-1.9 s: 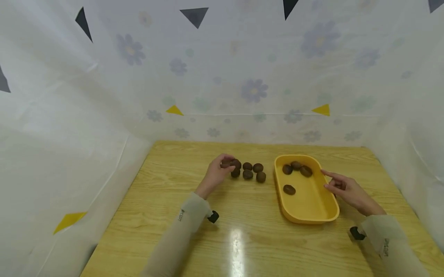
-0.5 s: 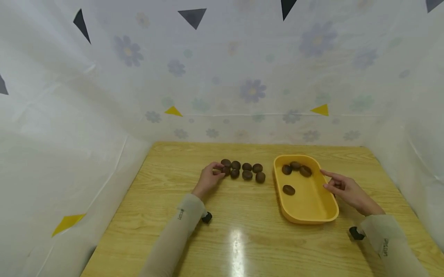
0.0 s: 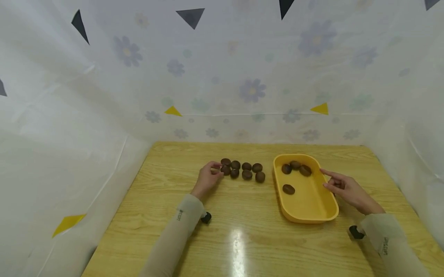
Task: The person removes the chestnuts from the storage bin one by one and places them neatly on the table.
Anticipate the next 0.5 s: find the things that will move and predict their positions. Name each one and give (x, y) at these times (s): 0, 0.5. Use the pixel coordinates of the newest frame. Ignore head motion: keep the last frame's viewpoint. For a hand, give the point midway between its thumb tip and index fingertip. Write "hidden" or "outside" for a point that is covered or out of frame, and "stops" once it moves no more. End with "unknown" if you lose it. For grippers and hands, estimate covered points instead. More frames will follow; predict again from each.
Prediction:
left hand: (224, 169) (241, 162)

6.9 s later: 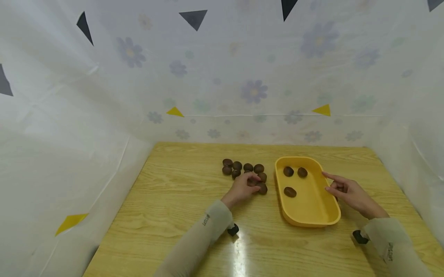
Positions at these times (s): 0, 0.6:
left hand: (262, 184) (266, 174)

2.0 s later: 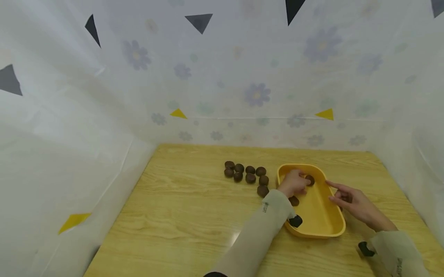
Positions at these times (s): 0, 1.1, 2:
brown chestnut: (310, 181) (316, 188) (318, 177)
left hand: (311, 177) (319, 188) (320, 176)

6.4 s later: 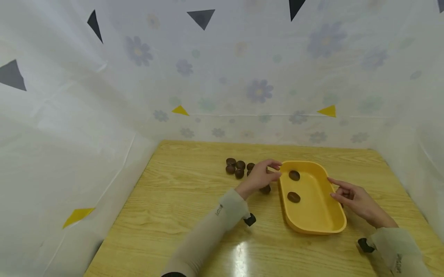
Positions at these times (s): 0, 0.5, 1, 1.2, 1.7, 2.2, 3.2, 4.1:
brown chestnut: (294, 175) (300, 178) (305, 180) (307, 181) (311, 184) (311, 184) (319, 177) (307, 172)
left hand: (283, 170) (304, 166) (306, 175) (310, 177) (315, 183) (315, 184) (324, 176) (313, 172)

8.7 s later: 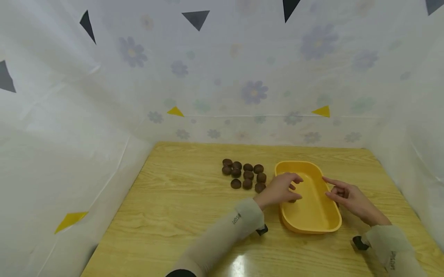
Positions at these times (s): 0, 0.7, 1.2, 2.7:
left hand: (305, 190) (301, 195) (309, 189) (281, 177)
right hand: (327, 186) (327, 186) (327, 186) (297, 188)

